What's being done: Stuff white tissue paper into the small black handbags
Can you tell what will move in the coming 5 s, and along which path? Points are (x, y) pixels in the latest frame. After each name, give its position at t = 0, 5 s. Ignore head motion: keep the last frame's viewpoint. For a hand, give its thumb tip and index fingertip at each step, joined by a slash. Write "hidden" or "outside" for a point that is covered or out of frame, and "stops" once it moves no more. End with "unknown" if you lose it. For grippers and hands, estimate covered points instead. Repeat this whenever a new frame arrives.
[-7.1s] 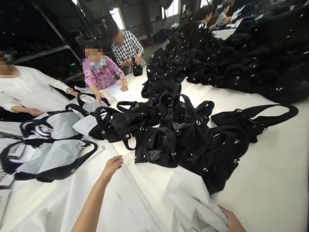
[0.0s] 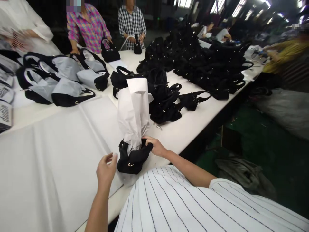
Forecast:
white tissue paper sheet: (133, 113) (144, 153)
small black handbag: (134, 158) (140, 150)
right hand: (149, 147)/(147, 149) (134, 148)/(135, 148)

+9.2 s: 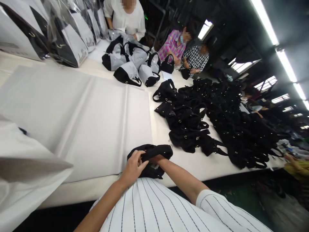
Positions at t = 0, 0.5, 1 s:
left hand: (143, 159)/(144, 154) (134, 160)/(133, 165) (135, 160)/(134, 164)

